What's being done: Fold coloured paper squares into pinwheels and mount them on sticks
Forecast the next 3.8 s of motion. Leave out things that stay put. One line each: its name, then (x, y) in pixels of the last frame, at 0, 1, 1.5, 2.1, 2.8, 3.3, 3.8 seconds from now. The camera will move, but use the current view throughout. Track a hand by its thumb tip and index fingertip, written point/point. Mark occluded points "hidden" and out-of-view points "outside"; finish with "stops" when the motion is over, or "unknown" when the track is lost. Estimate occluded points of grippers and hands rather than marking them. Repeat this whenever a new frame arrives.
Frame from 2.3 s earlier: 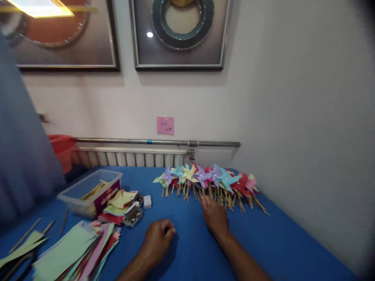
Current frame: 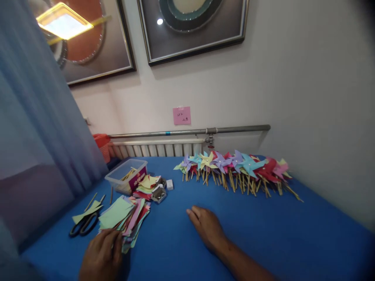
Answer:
left hand: (121, 233)/(120, 230) (126, 220)/(129, 221) (130, 222)/(134, 217) (131, 226)/(136, 220) (129, 225)/(136, 218) (129, 224)/(133, 219) (126, 220)/(130, 219)

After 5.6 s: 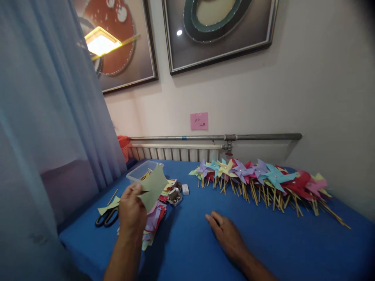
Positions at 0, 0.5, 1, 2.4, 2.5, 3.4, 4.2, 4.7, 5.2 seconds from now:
stack of coloured paper sheets: (150, 221) (150, 221) (148, 217) (146, 218) (145, 218) (146, 217) (144, 215) (143, 214) (141, 211)
right hand: (205, 213)/(211, 227) (211, 211)/(208, 214) (213, 207)/(209, 206) (210, 210)/(206, 207) stops

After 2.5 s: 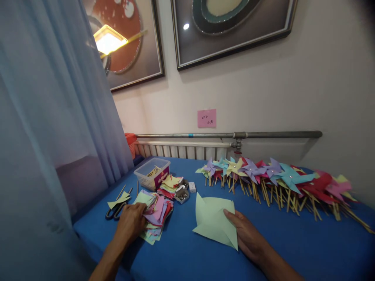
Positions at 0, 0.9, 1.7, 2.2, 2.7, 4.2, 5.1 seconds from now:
light green paper square: (216, 220) (215, 220) (215, 220) (215, 221) (214, 221) (227, 210) (225, 214)
stack of coloured paper sheets: (154, 214) (154, 213) (152, 211) (151, 210) (149, 207) (145, 212) (145, 212)
left hand: (141, 214)/(146, 211) (147, 212)/(147, 210) (145, 216)/(150, 210) (156, 228)/(163, 216) (150, 227)/(159, 212) (208, 179)/(222, 192) (215, 195)/(213, 198)
right hand: (219, 209)/(214, 206) (220, 209)/(215, 206) (219, 209)/(214, 207) (218, 211)/(213, 207) (219, 209)/(214, 208) (237, 200)/(228, 196) (232, 201)/(222, 201)

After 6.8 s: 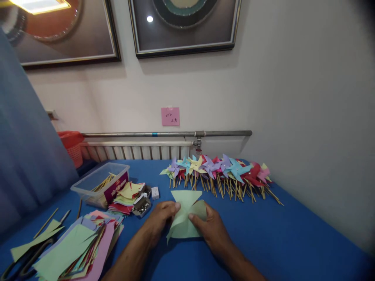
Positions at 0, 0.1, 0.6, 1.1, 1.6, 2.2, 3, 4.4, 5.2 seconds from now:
light green paper square: (186, 215) (185, 216) (185, 219) (184, 219) (181, 208) (185, 205) (190, 203) (192, 213) (194, 217)
left hand: (181, 203)/(179, 214) (184, 212)/(182, 214) (185, 217)/(183, 212) (183, 217)/(183, 210) (177, 206)/(174, 201) (183, 205)/(179, 201) (171, 194)/(170, 195) (180, 207)/(186, 206) (184, 214)/(190, 216)
right hand: (188, 213)/(188, 209) (188, 215)/(187, 211) (188, 217)/(185, 205) (187, 215)/(185, 203) (198, 207)/(182, 204) (188, 204)/(188, 194) (193, 202)/(194, 196) (189, 211)/(190, 203) (188, 212)/(189, 204)

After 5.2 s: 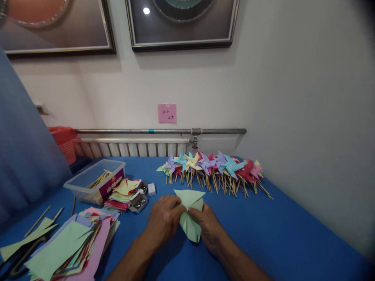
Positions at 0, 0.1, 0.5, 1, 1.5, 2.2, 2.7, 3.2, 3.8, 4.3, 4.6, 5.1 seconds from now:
light green paper square: (190, 212) (190, 211) (189, 210) (189, 211) (187, 208) (182, 213) (181, 211) (183, 212) (184, 214) (183, 212) stops
left hand: (180, 208)/(186, 211) (181, 208)/(185, 211) (181, 209)/(184, 209) (181, 210)/(184, 210) (183, 206)/(180, 205) (181, 216)/(182, 203) (178, 213)/(183, 198) stops
right hand: (185, 206)/(186, 199) (185, 206)/(186, 199) (186, 206)/(186, 199) (185, 206)/(186, 199) (185, 206)/(186, 200) (182, 211)/(180, 201) (182, 209)/(183, 199) (182, 208)/(184, 199) (185, 209)/(186, 199) (185, 205)/(183, 200) (183, 208)/(179, 204) (183, 206)/(183, 202)

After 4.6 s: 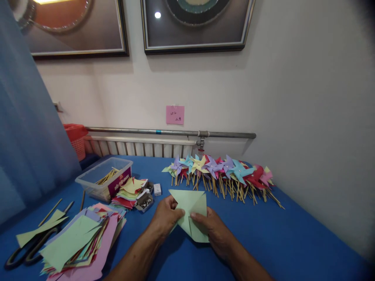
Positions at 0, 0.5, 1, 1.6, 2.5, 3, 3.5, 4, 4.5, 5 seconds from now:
right hand: (191, 211)/(186, 206) (191, 208)/(190, 205) (198, 201)/(191, 206) (199, 199)/(198, 197) (194, 207)/(201, 191) (192, 210)/(193, 208) (192, 212)/(192, 204) (193, 208)/(190, 204) (191, 208)/(193, 203) (191, 210)/(194, 207)

